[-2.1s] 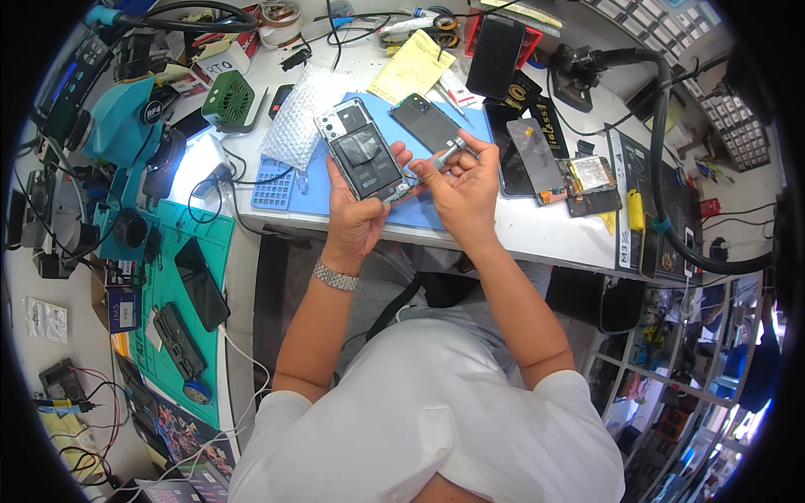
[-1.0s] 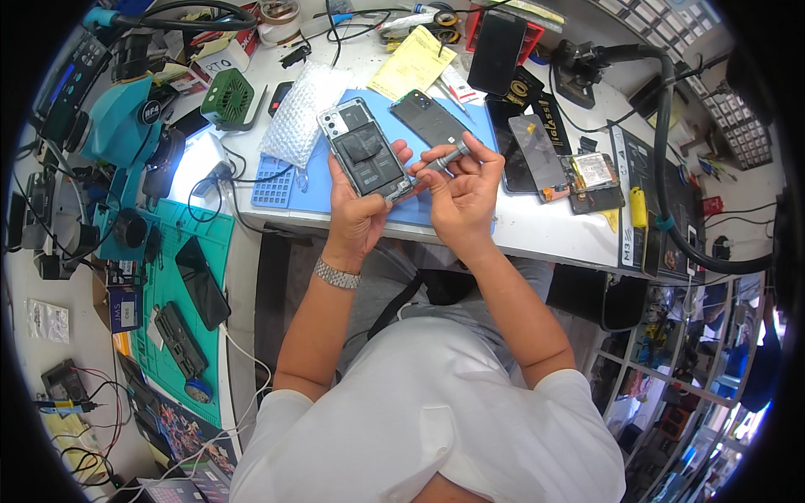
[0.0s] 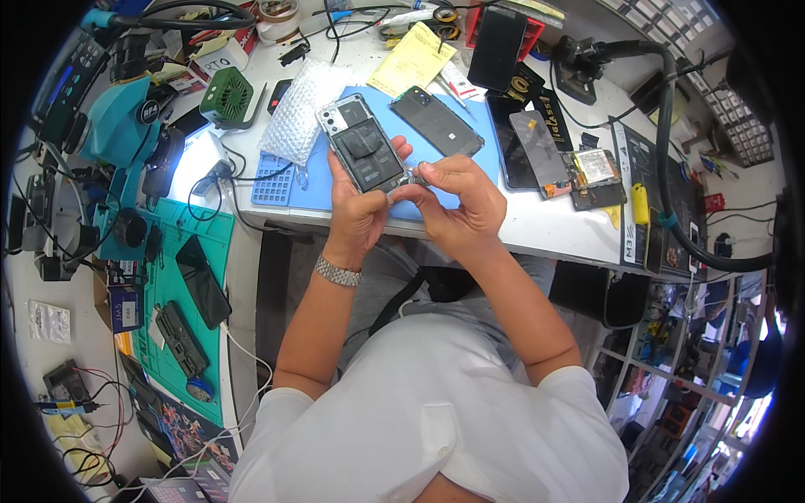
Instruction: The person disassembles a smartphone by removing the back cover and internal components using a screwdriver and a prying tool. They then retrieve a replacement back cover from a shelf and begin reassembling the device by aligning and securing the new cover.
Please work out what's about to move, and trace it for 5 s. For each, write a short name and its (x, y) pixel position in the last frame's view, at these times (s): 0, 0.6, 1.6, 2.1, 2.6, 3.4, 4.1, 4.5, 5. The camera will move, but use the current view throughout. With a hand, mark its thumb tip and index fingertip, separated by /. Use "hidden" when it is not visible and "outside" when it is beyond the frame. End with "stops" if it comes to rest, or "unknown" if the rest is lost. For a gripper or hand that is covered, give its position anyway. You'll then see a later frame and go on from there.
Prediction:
silver precision screwdriver: (416, 177) (412, 178) (419, 182) (411, 181) (473, 101) (440, 148) stops
left hand: (393, 198)/(361, 130) (355, 157)/(360, 130) (326, 158)/(372, 133) (320, 161)/(367, 133) (326, 159)/(369, 132) (320, 158)/(373, 131) stops
right hand: (422, 185)/(420, 165) (418, 183)/(417, 158) (411, 189)/(424, 171) (404, 191)/(427, 165) (460, 108)/(488, 85) (421, 139)/(458, 125) stops

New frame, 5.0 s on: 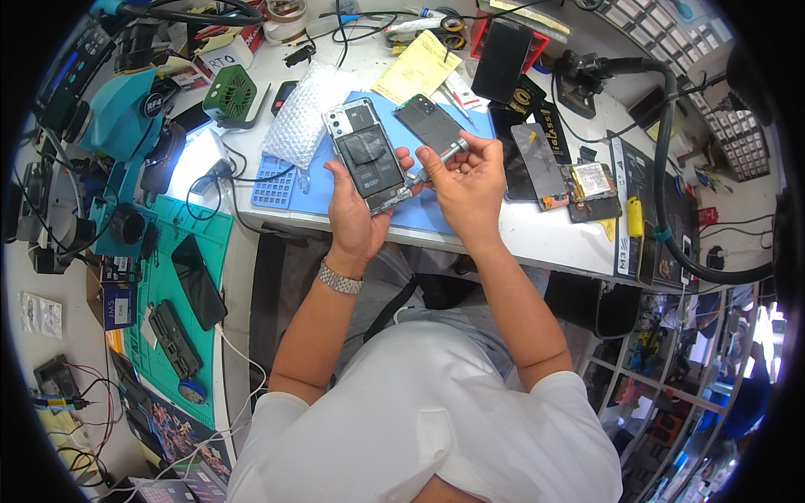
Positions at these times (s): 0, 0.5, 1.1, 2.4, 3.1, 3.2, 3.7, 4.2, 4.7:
silver precision screwdriver: (440, 160) (442, 163) (442, 164) (440, 169) (436, 173) (437, 173) (420, 180) (418, 185) (421, 188)
right hand: (424, 152)/(458, 138) (423, 166)/(460, 138) (438, 166)/(463, 137) (431, 179)/(461, 146) (428, 184)/(456, 153) (427, 186)/(453, 155) (418, 186)/(435, 166) (426, 190)/(429, 168) (413, 190)/(429, 175)

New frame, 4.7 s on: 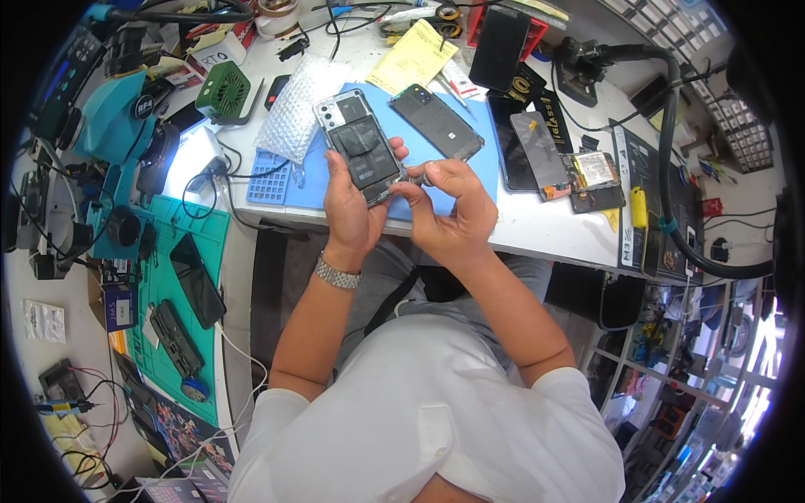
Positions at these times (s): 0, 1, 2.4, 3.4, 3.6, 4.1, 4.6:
silver precision screwdriver: (416, 180) (410, 172) (463, 123) (442, 148) (441, 149) (436, 153) (443, 151)
right hand: (408, 182)/(424, 166) (399, 187)/(421, 159) (451, 123)/(491, 102) (427, 151)/(463, 125) (425, 155)/(463, 125) (420, 164)/(456, 134) (429, 162)/(467, 128)

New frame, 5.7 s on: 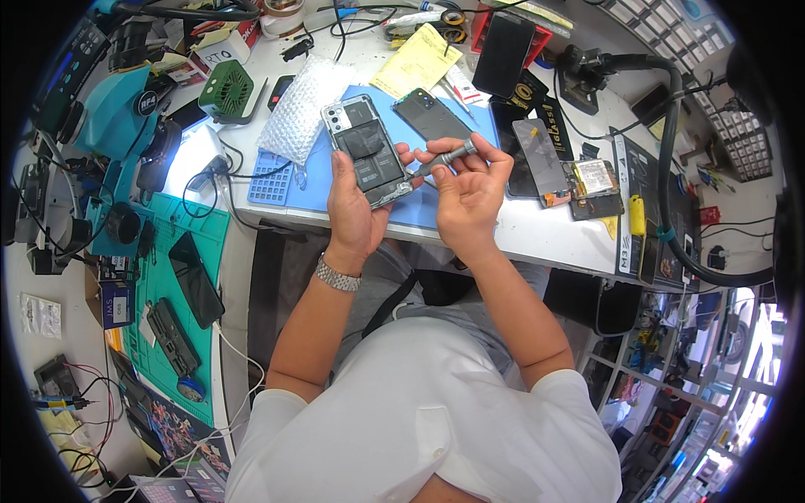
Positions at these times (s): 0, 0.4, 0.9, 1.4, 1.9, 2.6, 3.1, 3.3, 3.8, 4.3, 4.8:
silver precision screwdriver: (447, 158) (444, 160) (412, 181) (414, 164) (414, 165) (421, 174) (447, 139) (482, 105) (476, 119) (446, 150) (447, 151)
right hand: (434, 170)/(470, 136) (431, 173)/(468, 140) (422, 186)/(422, 170) (417, 177)/(425, 149) (412, 176)/(430, 158) (412, 181)/(431, 155) (438, 146)/(467, 118) (472, 110)/(494, 89) (464, 116)/(502, 100) (436, 143)/(472, 128) (435, 145)/(472, 128)

